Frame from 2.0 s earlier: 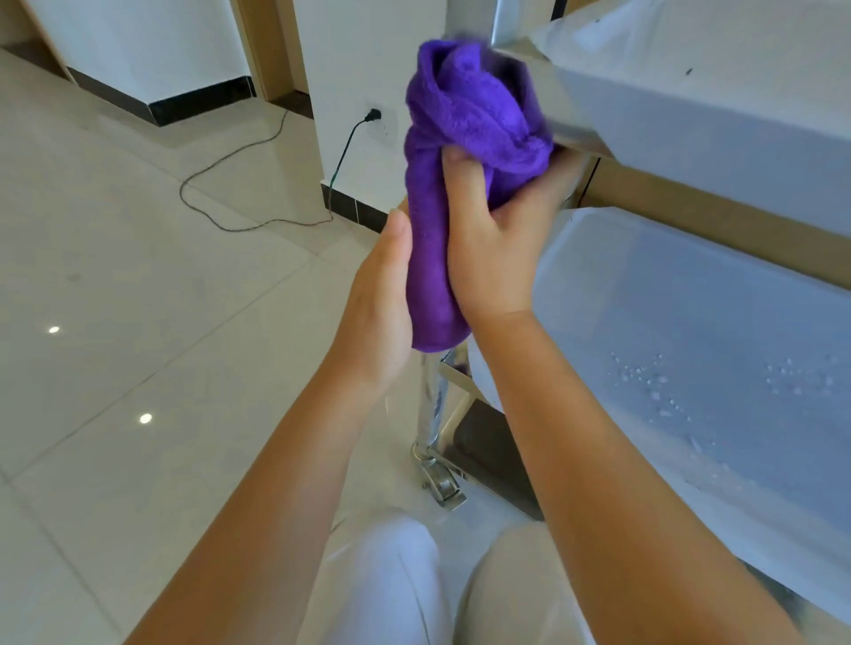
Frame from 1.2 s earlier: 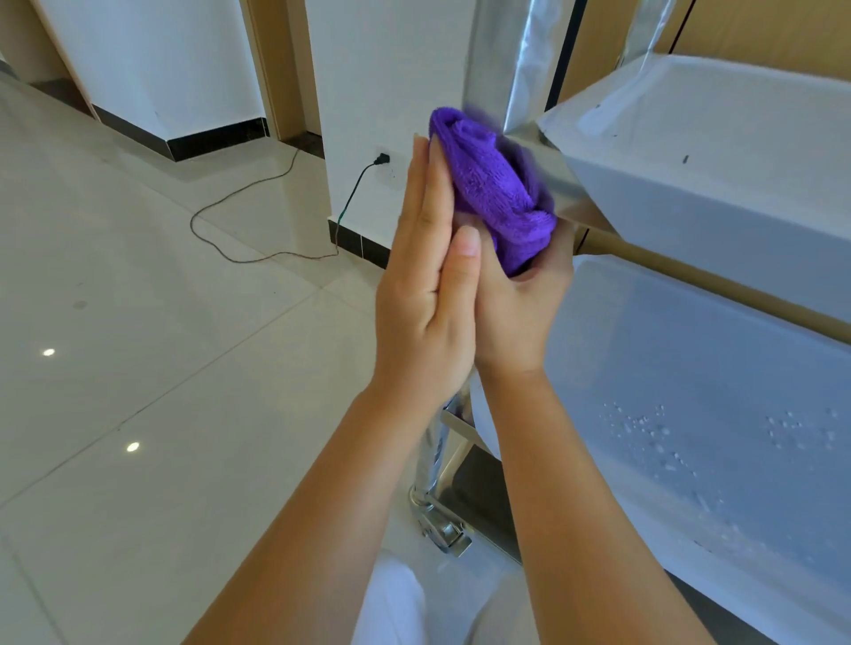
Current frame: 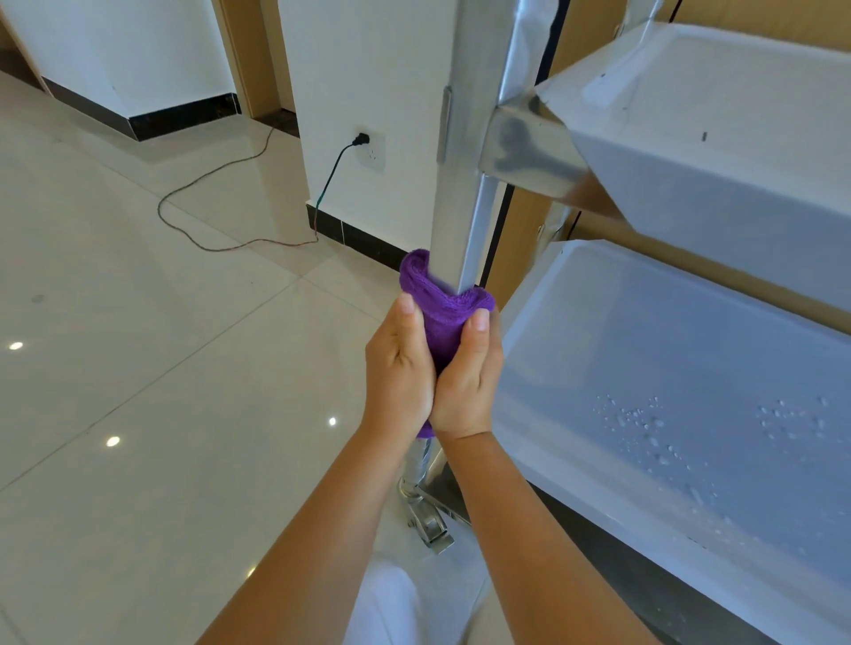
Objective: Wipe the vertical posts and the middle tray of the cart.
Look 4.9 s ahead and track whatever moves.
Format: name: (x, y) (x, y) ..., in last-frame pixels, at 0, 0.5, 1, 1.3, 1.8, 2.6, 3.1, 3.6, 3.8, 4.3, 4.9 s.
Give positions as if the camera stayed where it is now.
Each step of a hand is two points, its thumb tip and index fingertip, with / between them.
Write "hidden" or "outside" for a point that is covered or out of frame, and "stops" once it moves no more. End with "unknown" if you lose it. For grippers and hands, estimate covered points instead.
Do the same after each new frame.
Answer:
purple cleaning cloth: (445, 319) (475, 217) (448, 308) (439, 354) (551, 395) (534, 428) (501, 426) (513, 408) (543, 448) (591, 476) (534, 351)
left hand: (409, 279)/(449, 298) (427, 151)/(492, 194) (417, 273)/(459, 285) (408, 315)/(435, 338) (479, 431)/(474, 421) (476, 466)/(468, 400) (489, 484)/(454, 382) (496, 465)/(474, 383) (498, 457)/(474, 381) (555, 437)/(516, 375) (547, 428)/(514, 397)
right hand: (474, 304)/(438, 311) (516, 210)/(473, 201) (492, 296)/(458, 306) (477, 314)/(462, 330) (575, 316)/(597, 307) (530, 472)/(549, 455) (470, 400)/(469, 397) (498, 364)/(493, 361) (530, 418)/(525, 407) (562, 453)/(580, 448) (507, 317)/(517, 306)

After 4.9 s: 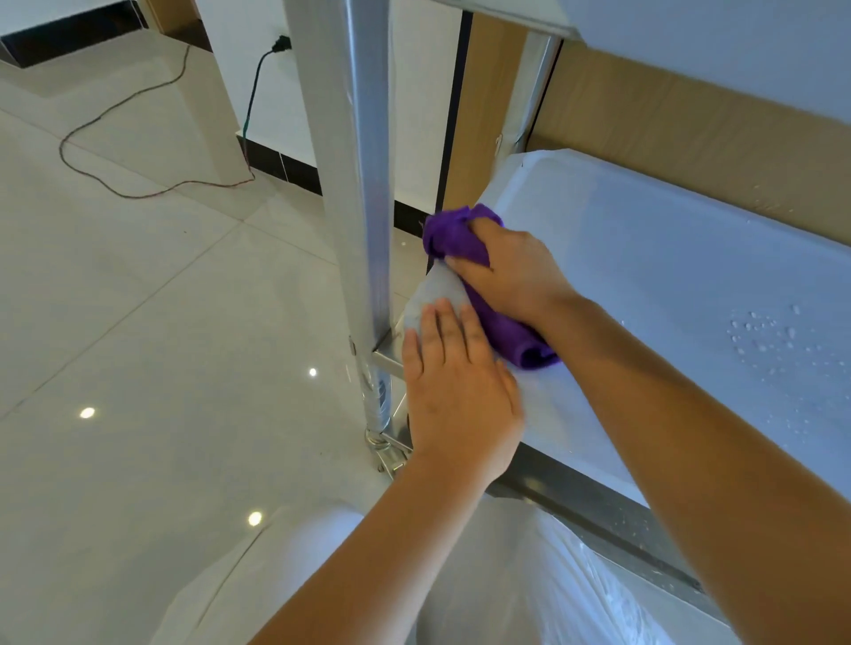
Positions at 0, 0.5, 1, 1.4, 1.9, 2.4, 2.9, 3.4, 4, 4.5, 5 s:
purple cleaning cloth: (481, 282) (530, 317) (617, 410) (560, 321) (529, 240) (544, 185) (545, 177) (579, 246) (642, 380) (721, 422) (742, 444)
left hand: (494, 365)/(461, 334) (510, 346)/(460, 299) (532, 340)/(488, 299) (542, 347)/(510, 318) (547, 290)/(532, 260) (546, 290)/(517, 248) (544, 265)/(499, 225) (556, 278)/(530, 245) (600, 293)/(523, 247) (608, 317)/(579, 305) (628, 341)/(583, 283)
right hand: (447, 244)/(460, 231) (501, 286)/(515, 273) (598, 375)/(602, 355) (546, 291)/(556, 295) (503, 216)/(504, 199) (526, 163)/(535, 145) (526, 156)/(549, 145) (562, 229)/(580, 225) (612, 357)/(652, 368) (708, 394)/(729, 397) (726, 425)/(744, 420)

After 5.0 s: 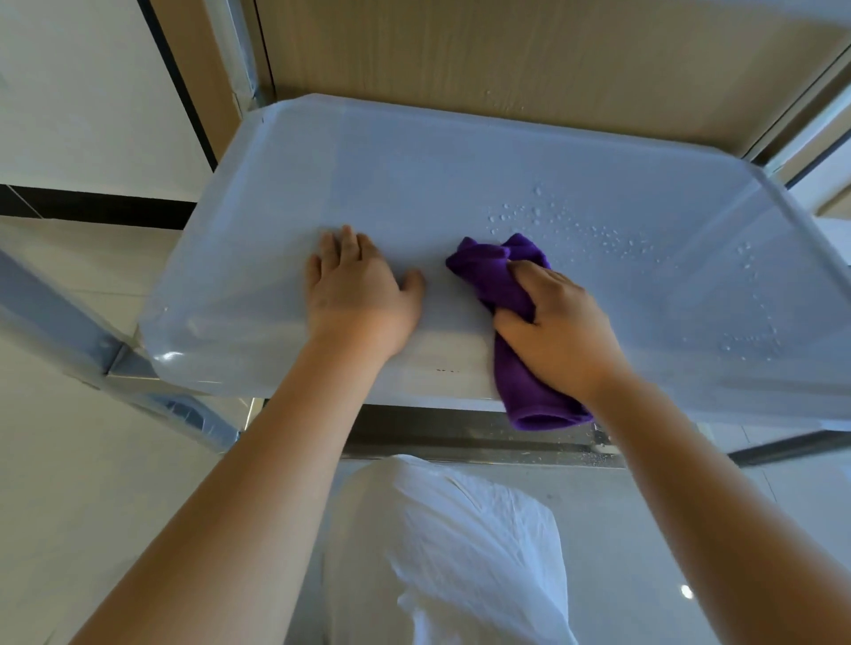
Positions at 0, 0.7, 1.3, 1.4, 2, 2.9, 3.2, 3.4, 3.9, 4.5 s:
purple cleaning cloth: (515, 319) (439, 217) (417, 148) (418, 139) (496, 140) (545, 303) (593, 342) (597, 343) (532, 338) (499, 219)
left hand: (407, 264)/(354, 224) (410, 247)/(385, 204) (422, 243)/(383, 205) (423, 239)/(384, 202) (422, 239)/(387, 207) (446, 238)/(381, 210) (448, 237)/(378, 210) (441, 238)/(371, 210) (367, 236)/(301, 212) (474, 253)/(440, 204)
right hand: (500, 308)/(508, 298) (420, 210)/(425, 199) (403, 137)/(406, 110) (403, 128)/(413, 99) (488, 128)/(506, 109) (521, 288)/(534, 281) (571, 327)/(598, 334) (575, 327)/(606, 337) (515, 342)/(498, 302) (485, 209)/(485, 189)

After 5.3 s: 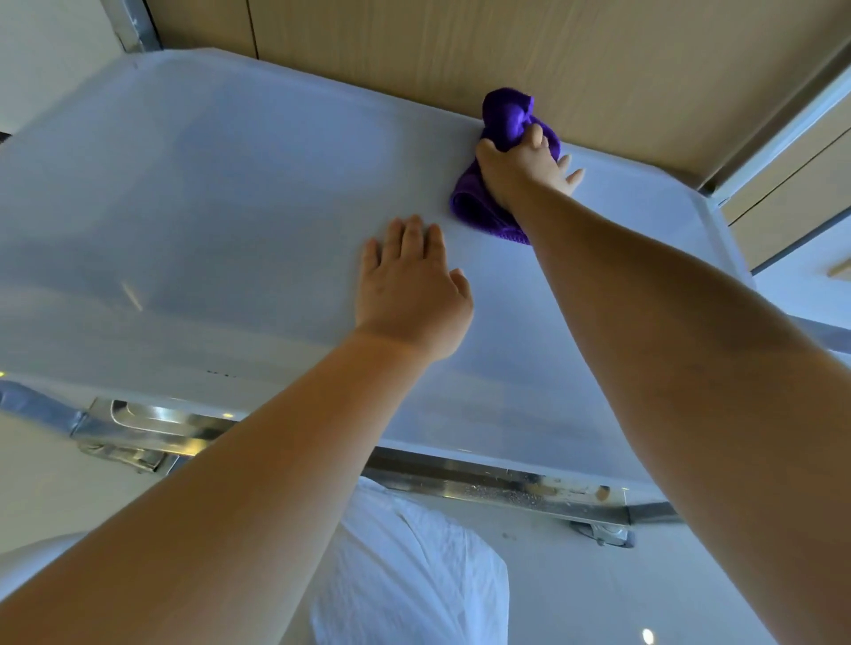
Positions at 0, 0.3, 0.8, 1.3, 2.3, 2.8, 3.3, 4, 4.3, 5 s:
purple cleaning cloth: (499, 162) (515, 160) (524, 213) (549, 330) (611, 392) (638, 322) (622, 225) (678, 210) (698, 219) (744, 310)
left hand: (448, 259)/(426, 209) (451, 260)/(429, 210) (448, 258)/(428, 216) (475, 270)/(427, 214) (565, 355)/(550, 294) (603, 373)/(564, 299) (604, 369)/(558, 292) (596, 354)/(559, 284) (599, 356)/(563, 290) (592, 355)/(553, 300)
right hand: (488, 140)/(530, 127) (525, 153)/(543, 127) (517, 195)/(543, 183) (537, 313)/(559, 315) (602, 382)/(597, 337) (624, 316)/(632, 300) (615, 209)/(631, 190) (690, 202)/(717, 184) (706, 208)/(736, 195) (755, 305)/(780, 309)

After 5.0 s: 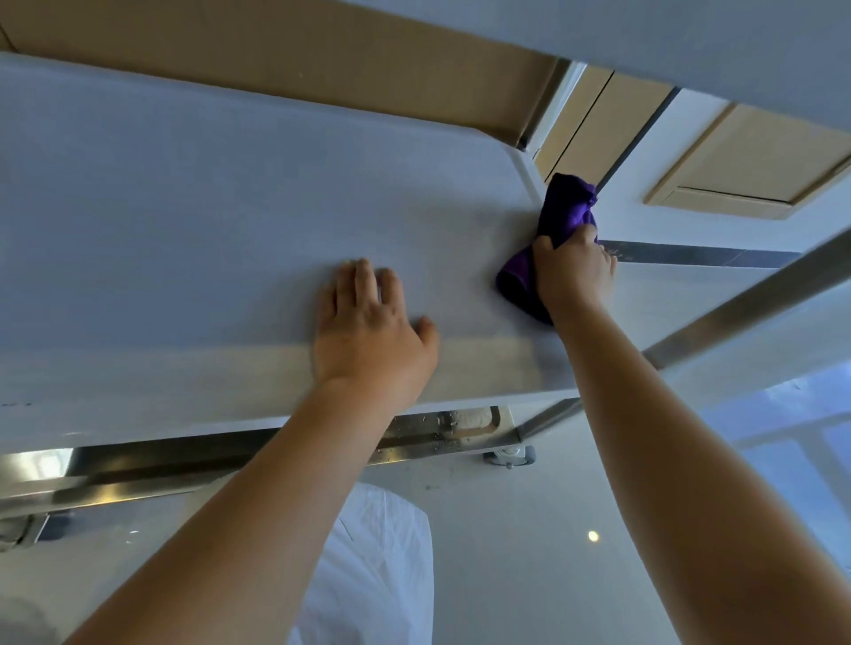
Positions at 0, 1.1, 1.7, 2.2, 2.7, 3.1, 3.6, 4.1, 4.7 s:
purple cleaning cloth: (549, 243) (404, 358) (567, 352) outside outside (672, 342) (694, 317) (721, 287) outside
left hand: (420, 306)/(382, 264) (422, 280)/(398, 275) (428, 336)/(377, 260) (625, 381)/(608, 318) (612, 426)/(602, 323) (602, 437)/(597, 327) stops
right hand: (553, 237)/(576, 237) (389, 366)/(404, 371) (571, 358)/(579, 373) outside (850, 230)/outside (726, 326)/(688, 328) unknown

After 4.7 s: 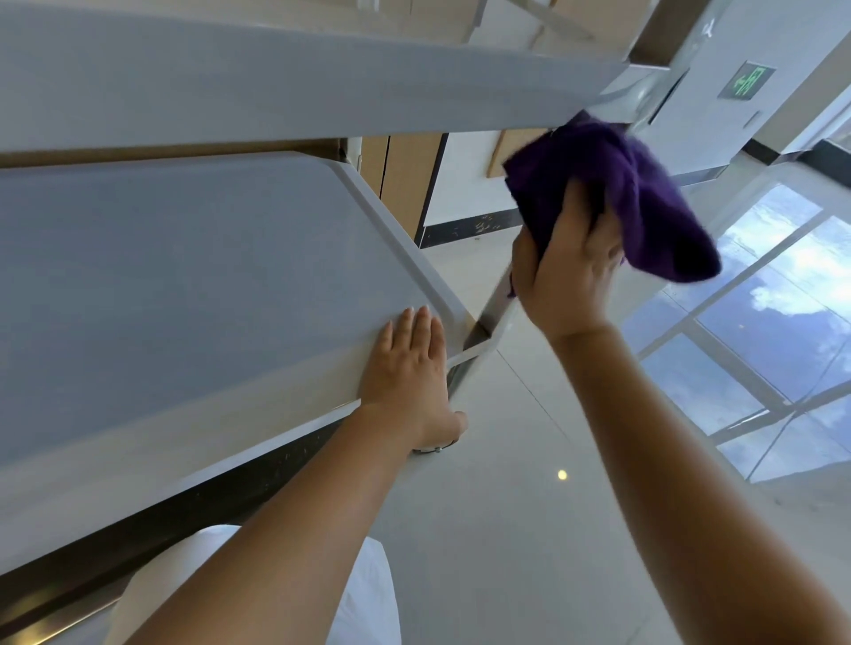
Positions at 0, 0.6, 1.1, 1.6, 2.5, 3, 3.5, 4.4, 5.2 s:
purple cleaning cloth: (609, 193) (519, 303) (474, 326) (326, 368) (212, 395) (68, 440) outside outside hidden
left hand: (465, 399)/(436, 300) (450, 377)/(416, 293) (329, 452)/(238, 351) (312, 467)/(205, 349) (66, 594)/outside outside outside outside unknown
right hand: (525, 224)/(572, 174) (488, 323)/(483, 338) (435, 335)/(436, 327) (289, 397)/(277, 414) (167, 502)/(185, 386) (17, 579)/(18, 426) outside outside unknown

